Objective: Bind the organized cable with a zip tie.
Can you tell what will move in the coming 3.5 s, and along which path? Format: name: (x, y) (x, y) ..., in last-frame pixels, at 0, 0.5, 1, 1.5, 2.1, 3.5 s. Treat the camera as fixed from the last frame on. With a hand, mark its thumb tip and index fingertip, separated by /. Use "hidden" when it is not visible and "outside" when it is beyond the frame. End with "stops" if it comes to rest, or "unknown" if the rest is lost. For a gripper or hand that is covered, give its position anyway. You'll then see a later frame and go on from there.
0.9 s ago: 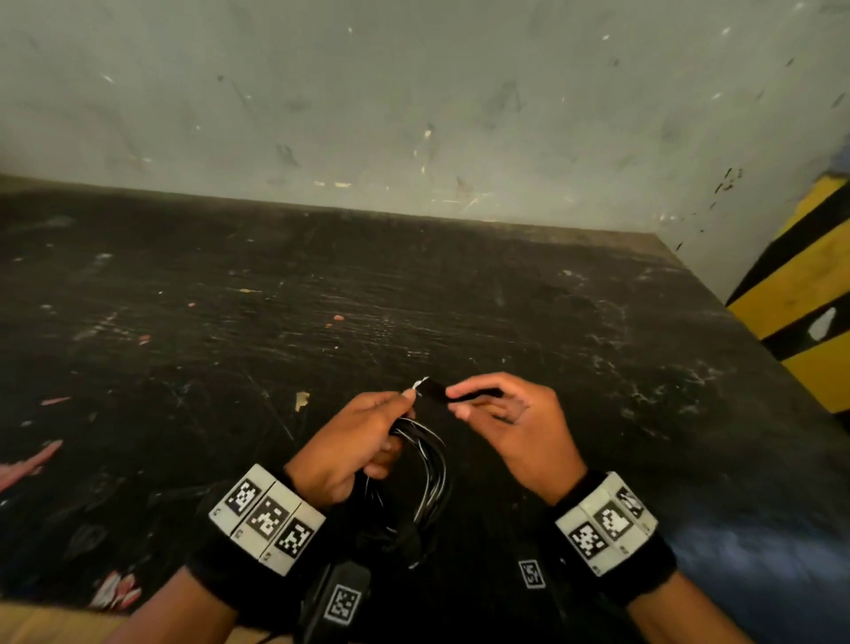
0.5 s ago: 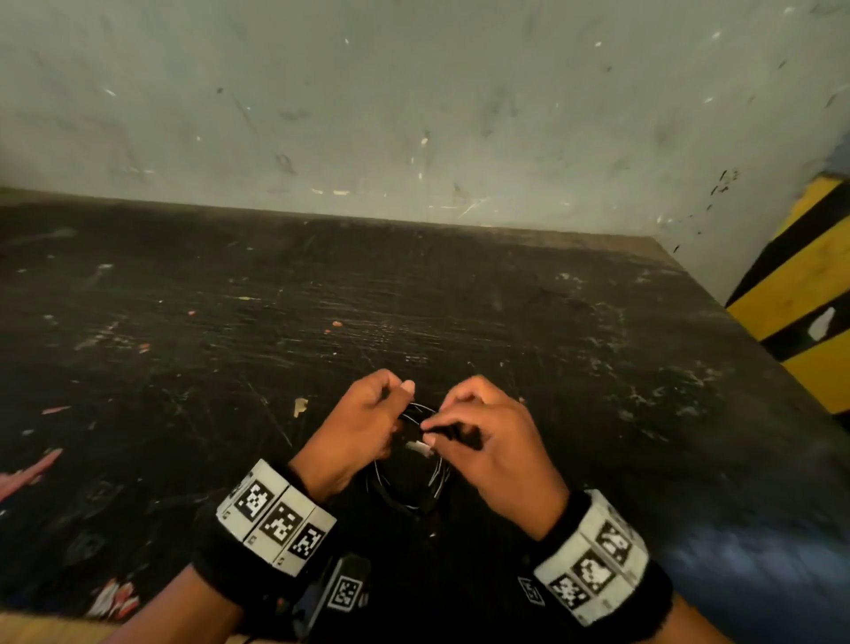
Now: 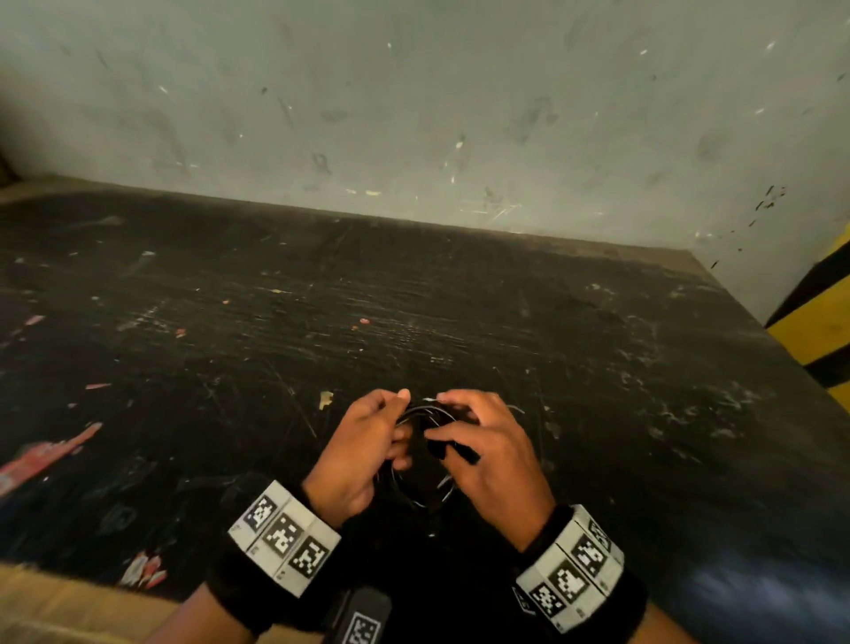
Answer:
coiled black cable: (424, 459) (448, 457) (453, 454) (453, 474) (435, 490) (373, 461)
black cable tie strap: (436, 436) (444, 404) (457, 390) (454, 402) (446, 426) hidden
left hand: (410, 388)/(415, 409) (436, 391)/(440, 410) (448, 391)/(460, 402) (446, 405)/(455, 420) (439, 426)/(442, 449) (335, 454)/(338, 447)
right hand: (440, 449)/(423, 434) (458, 440)/(440, 430) (471, 442)/(451, 421) (457, 419)/(452, 410) (445, 436)/(449, 400) (414, 472)/(410, 458)

